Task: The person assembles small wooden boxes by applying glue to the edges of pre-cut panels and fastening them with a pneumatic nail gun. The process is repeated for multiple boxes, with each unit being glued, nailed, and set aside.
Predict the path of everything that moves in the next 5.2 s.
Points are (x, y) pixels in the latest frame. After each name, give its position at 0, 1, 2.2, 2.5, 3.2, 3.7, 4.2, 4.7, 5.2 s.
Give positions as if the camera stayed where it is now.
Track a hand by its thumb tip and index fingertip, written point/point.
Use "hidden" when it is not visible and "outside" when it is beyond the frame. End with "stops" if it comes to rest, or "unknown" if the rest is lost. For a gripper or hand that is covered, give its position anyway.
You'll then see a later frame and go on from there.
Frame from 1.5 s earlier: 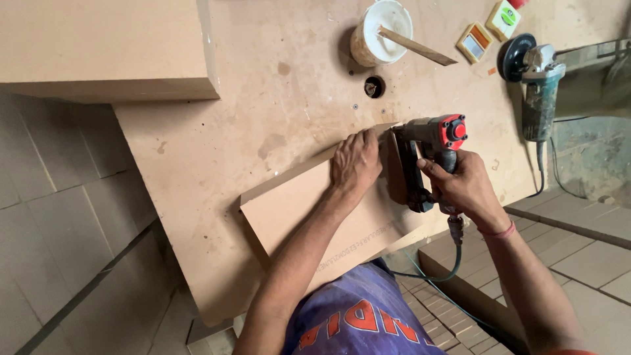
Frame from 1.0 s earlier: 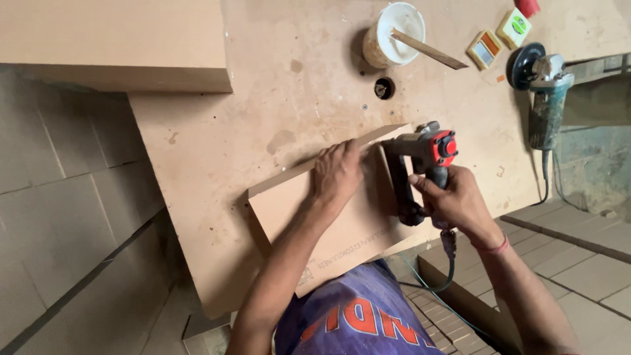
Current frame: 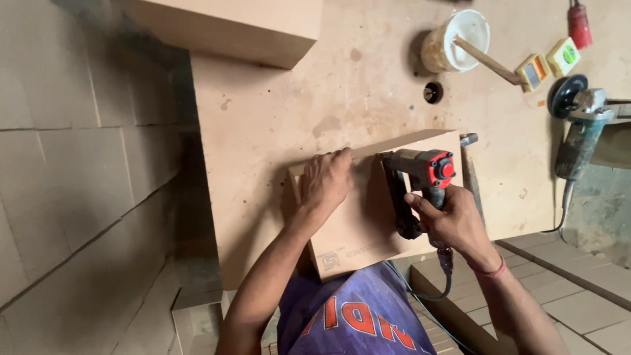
grey and red pneumatic nail gun: (422, 182) (390, 183) (368, 190) (404, 190) (399, 192) (418, 178) (420, 174) (353, 163) (339, 158)
left hand: (342, 161)/(346, 159) (319, 168)/(320, 164) (307, 177)/(294, 163) (314, 170)/(320, 159) (312, 184)/(301, 155) (383, 222)/(369, 201) (379, 257)/(370, 246) (344, 253)/(330, 242) (339, 248)/(321, 240)
right hand: (410, 197)/(422, 213) (378, 200)/(394, 214) (362, 209)/(378, 222) (396, 206)/(411, 227) (391, 206)/(405, 219) (436, 175)/(425, 181) (444, 168)/(434, 173) (552, 61)/(549, 54) (548, 61)/(548, 57)

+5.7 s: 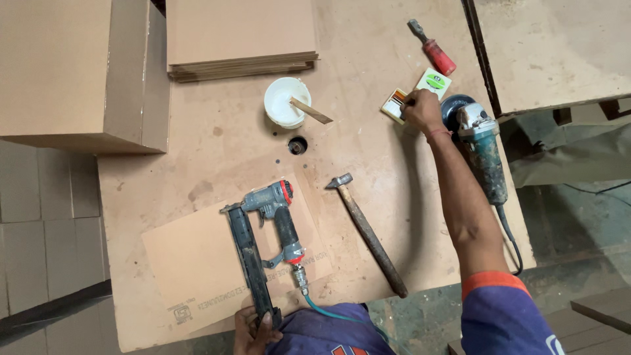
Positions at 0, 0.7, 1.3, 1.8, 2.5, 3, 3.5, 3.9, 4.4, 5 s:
grey and red pneumatic nail gun: (263, 227) (266, 225) (266, 219) (255, 222) (257, 217) (254, 219) (251, 210) (260, 209) (241, 237) (205, 240)
orange strip of nails: (403, 102) (376, 146) (234, 224) (225, 214) (225, 214) (225, 214) hidden hidden hidden hidden
left hand: (267, 316)/(258, 311) (267, 314)/(259, 307) (281, 303)/(269, 298) (280, 301)/(267, 292) (264, 296)/(256, 283) (258, 289)/(249, 278) (246, 254)/(237, 245) (251, 259)/(247, 249) (170, 247)/(163, 234) (190, 230)/(194, 224)
right hand: (405, 105)/(404, 101) (378, 153)/(377, 147) (247, 230)/(246, 219) (248, 200)/(243, 182) (240, 199)/(244, 177) (240, 202)/(247, 184) (236, 189)/(238, 178) (277, 196)/(288, 181) (238, 241)/(246, 248) (196, 251)/(207, 270)

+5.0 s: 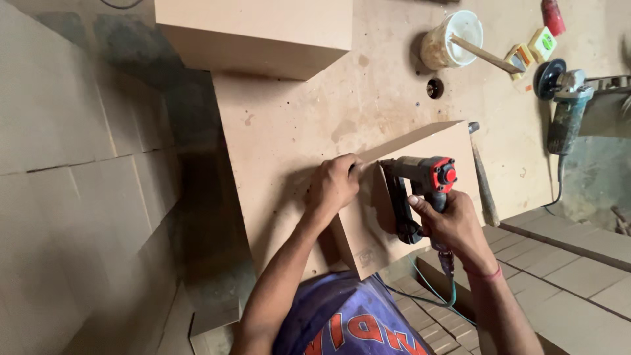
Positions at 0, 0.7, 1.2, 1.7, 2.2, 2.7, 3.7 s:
grey and red pneumatic nail gun: (421, 187) (420, 187) (396, 192) (412, 172) (401, 166) (415, 175) (441, 220)
left hand: (358, 167)/(361, 161) (355, 168)/(353, 163) (334, 182)/(336, 171) (355, 200)/(332, 177) (357, 198)/(347, 182) (367, 210)/(358, 199) (394, 245)/(390, 237)
right hand: (411, 198)/(426, 218) (411, 201)/(421, 213) (389, 210)/(403, 222) (415, 199)/(421, 202) (423, 178)/(409, 162) (435, 182)/(424, 171) (467, 226)/(446, 214)

